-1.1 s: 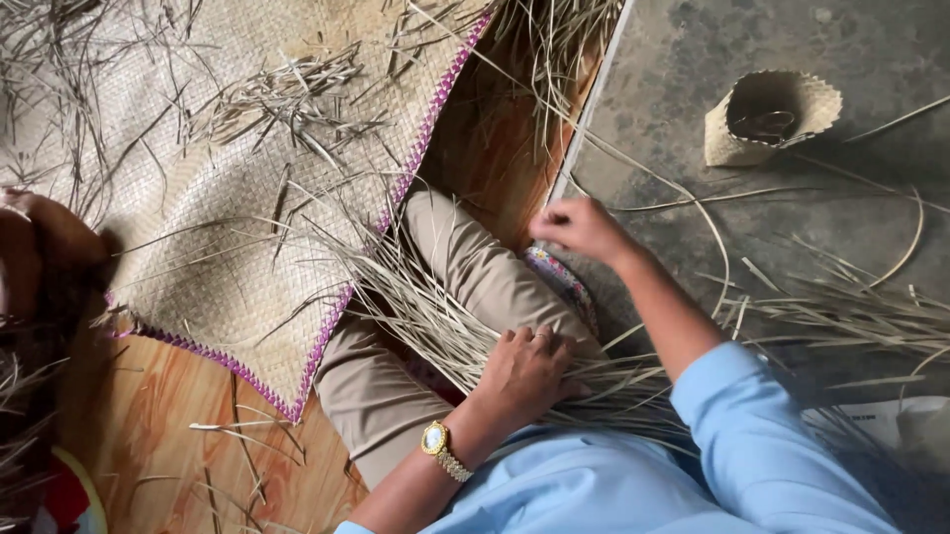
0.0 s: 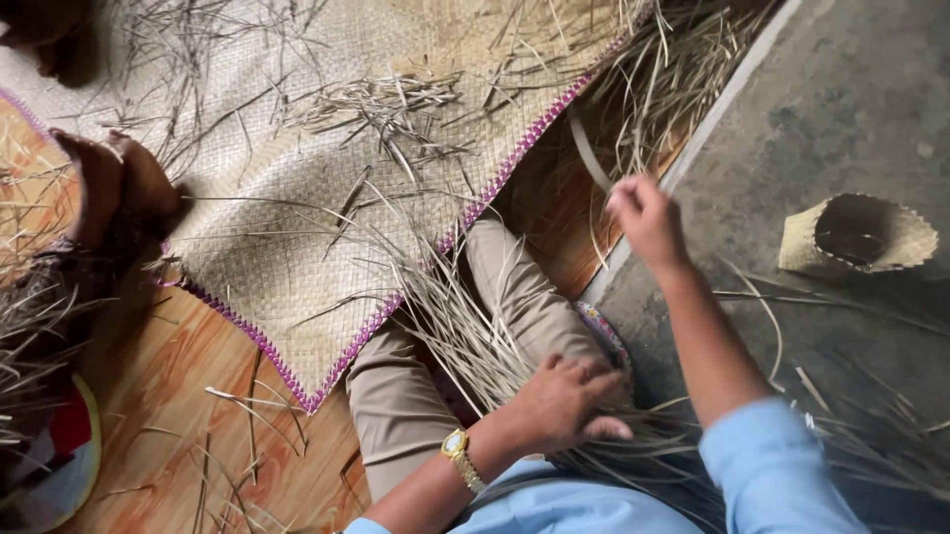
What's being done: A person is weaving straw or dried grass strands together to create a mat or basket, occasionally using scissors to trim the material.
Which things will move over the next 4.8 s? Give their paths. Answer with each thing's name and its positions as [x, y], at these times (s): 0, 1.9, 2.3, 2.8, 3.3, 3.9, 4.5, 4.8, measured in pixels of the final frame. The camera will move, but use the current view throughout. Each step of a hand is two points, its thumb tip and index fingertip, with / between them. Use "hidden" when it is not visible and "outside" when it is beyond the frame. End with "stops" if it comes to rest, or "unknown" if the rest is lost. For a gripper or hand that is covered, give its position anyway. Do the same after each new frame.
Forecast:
bundle of partly woven straw strands: [572, 415] [555, 377] [555, 377] [555, 377] [547, 366] [559, 366] [563, 357] [564, 358]
single long straw strand: [594, 163] hidden [526, 332] [550, 339] hidden hidden hidden hidden
left hand: [627, 434]/[623, 372] [462, 348]/[463, 343] [459, 321]/[442, 334] [328, 292]/[335, 278] [543, 366]/[553, 350] [547, 369]/[547, 361] [556, 361]/[557, 359] [558, 363]/[562, 357]

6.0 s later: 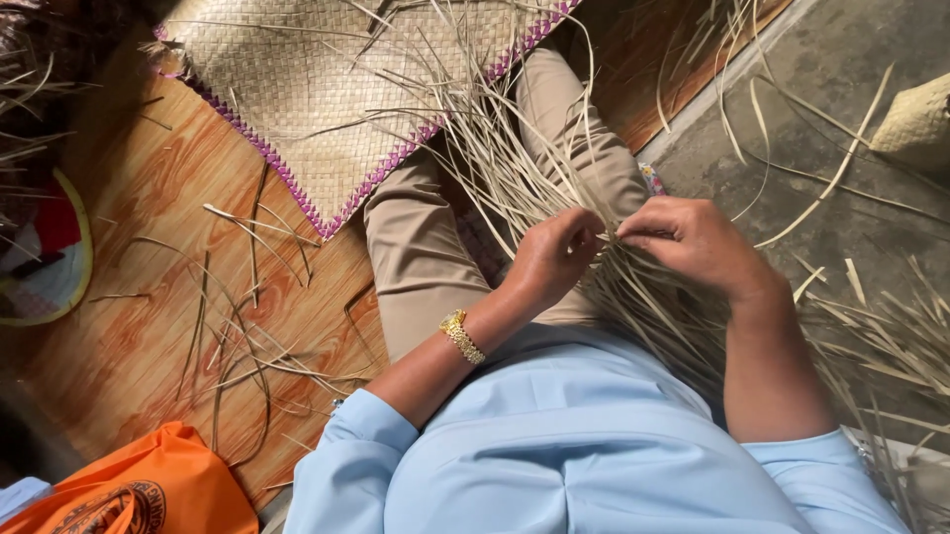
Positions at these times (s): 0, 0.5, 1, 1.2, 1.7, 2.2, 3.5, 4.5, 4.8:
left hand: [593, 247]/[601, 236] [613, 256]/[608, 249] [605, 255]/[610, 248] [602, 251]/[601, 239] [605, 263]/[602, 254] [595, 263]/[599, 251] [598, 253]/[590, 252] [584, 248]/[589, 244] [579, 262]/[581, 252]
right hand: [631, 248]/[619, 235] [634, 247]/[627, 235] [626, 249]/[617, 237] [619, 246]/[616, 241] [613, 247]/[613, 240] [602, 234]/[602, 229] [601, 274]/[603, 267] [608, 271]/[613, 268] [646, 264]/[640, 229]

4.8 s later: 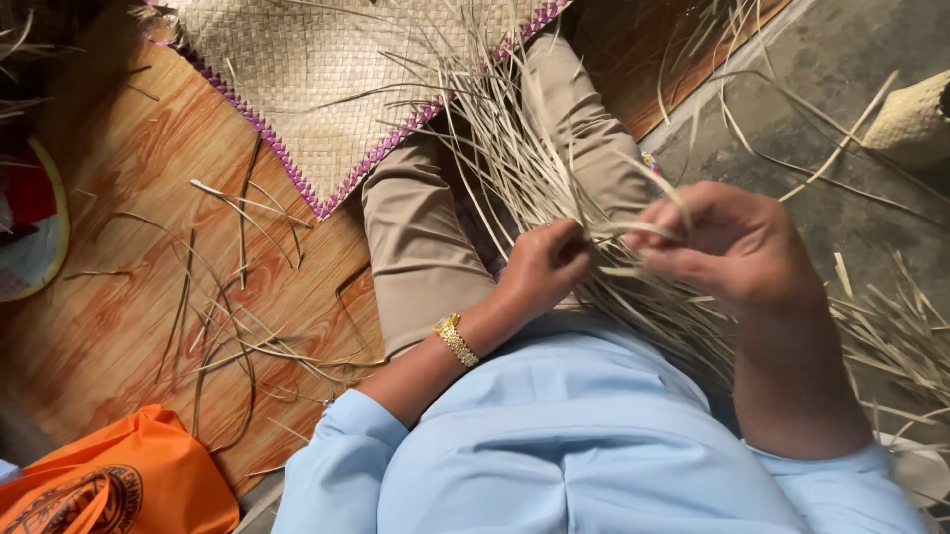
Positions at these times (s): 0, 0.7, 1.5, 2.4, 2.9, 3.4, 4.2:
bundle of partly woven straw strands: [597, 249] [601, 245] [590, 250] [587, 219] [582, 206] stops
left hand: [582, 259]/[584, 249] [596, 248]/[578, 254] [590, 232]/[578, 252] [582, 225]/[587, 209] [582, 211]/[585, 210] [597, 211]/[589, 204] [573, 204]/[569, 211]
right hand: [653, 263]/[650, 228] [612, 258]/[615, 239] [619, 298]/[609, 302] [714, 305]/[683, 293] [772, 68]/[788, 40] [577, 205]/[590, 191] [577, 288]/[583, 285]

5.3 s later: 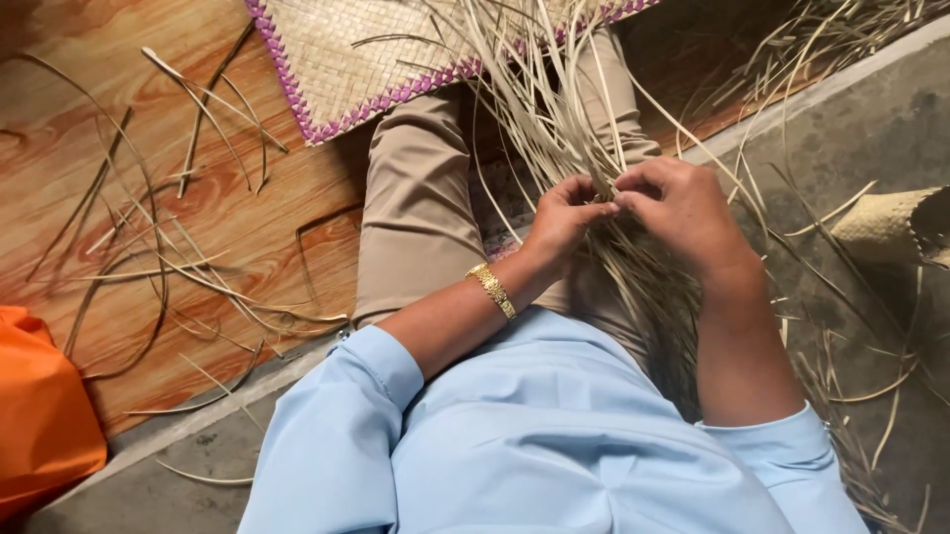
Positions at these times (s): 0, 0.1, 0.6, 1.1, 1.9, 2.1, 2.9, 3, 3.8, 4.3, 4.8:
left hand: [622, 211]/[608, 192] [621, 212]/[609, 192] [618, 203]/[612, 190] [623, 206]/[603, 205] [626, 218]/[613, 190] [626, 223]/[610, 210] [280, 106]/[242, 40] [408, 129]/[411, 79] [581, 212]/[577, 208] [598, 210]/[578, 223] [618, 199]/[609, 207]
right hand: [620, 204]/[621, 188] [616, 210]/[616, 193] [603, 176]/[616, 183] [461, 224]/[454, 234] [630, 173]/[628, 146] [610, 184]/[615, 155] [619, 184]/[624, 183] [605, 178]/[613, 181] [576, 141]/[579, 112] [610, 231]/[586, 177] [640, 209]/[618, 175]

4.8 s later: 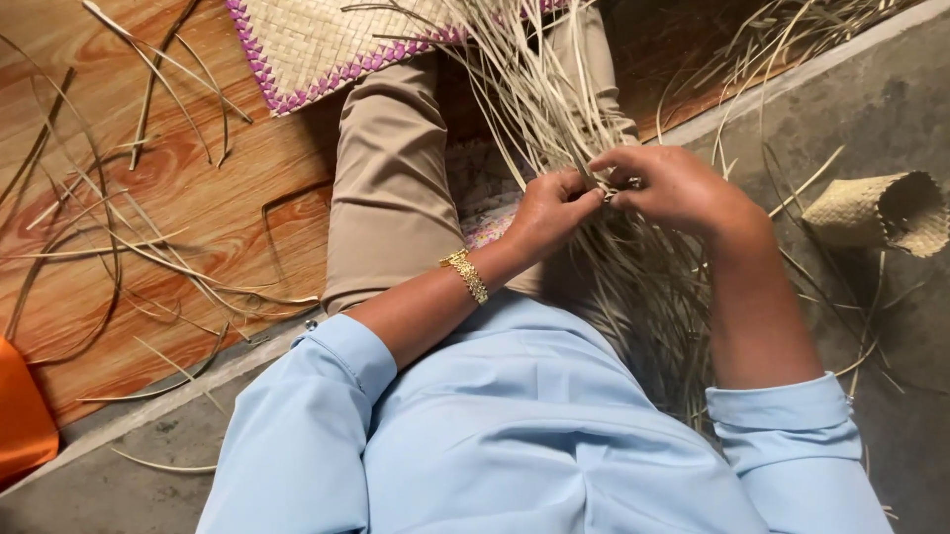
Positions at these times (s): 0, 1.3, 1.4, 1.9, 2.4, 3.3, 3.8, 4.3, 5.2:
bundle of partly woven straw strands: [606, 190] [602, 205] [600, 209] [600, 216] [598, 214] [586, 220] [589, 217] [581, 216] [574, 218]
left hand: [601, 196]/[592, 204] [597, 223]/[587, 221] [597, 225]/[590, 221] [597, 221]/[581, 230] [591, 219]/[584, 217] [572, 226]/[555, 222] [582, 221]/[559, 226] [573, 222]/[550, 225] [575, 226]/[559, 222]
right hand: [623, 207]/[603, 172] [616, 225]/[607, 189] [615, 227]/[610, 196] [615, 240]/[607, 212] [608, 240]/[605, 216] [604, 232]/[594, 228] [607, 231]/[594, 219] [594, 229]/[580, 222] [589, 225]/[587, 224]

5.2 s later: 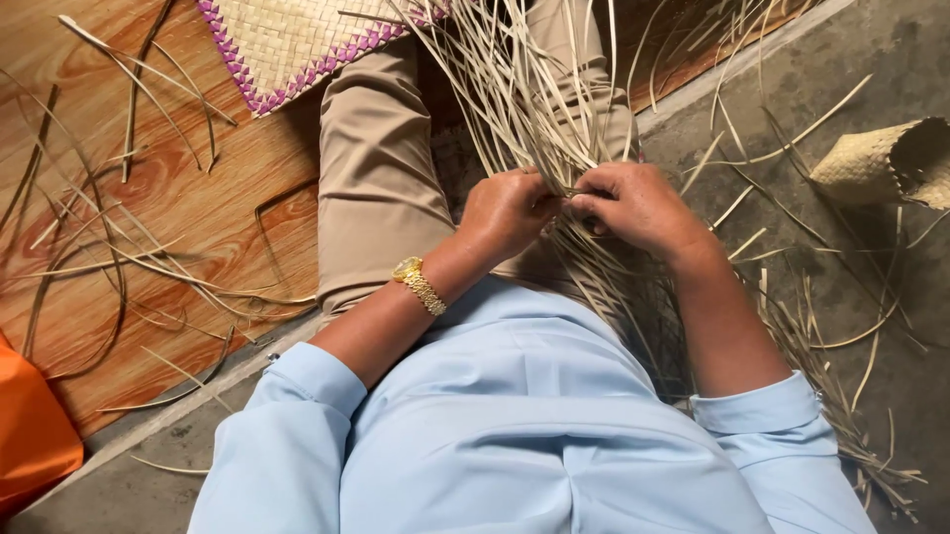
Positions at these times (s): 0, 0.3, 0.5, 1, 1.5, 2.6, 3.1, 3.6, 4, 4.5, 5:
bundle of partly woven straw strands: [566, 197] [578, 195] [580, 194] [576, 193] [580, 194] [567, 198] [567, 203] [580, 191] [582, 169] [573, 162] [560, 163]
left hand: [566, 205]/[550, 202] [570, 205]/[555, 210] [572, 208]/[548, 213] [566, 201]/[542, 217] [566, 203]/[561, 205] [566, 206]/[555, 214] [538, 202]/[538, 197] [570, 212]/[566, 206] [574, 186]/[568, 182] [567, 172]/[563, 174] [558, 177]/[555, 178]
right hand: [581, 204]/[579, 202] [609, 206]/[587, 194] [618, 204]/[590, 177] [597, 212]/[571, 177] [593, 218]/[582, 189] [579, 208]/[579, 206] [584, 214]/[585, 213] [594, 203]/[597, 197] [599, 190]/[586, 148] [580, 181]/[585, 160] [549, 171]/[548, 159]

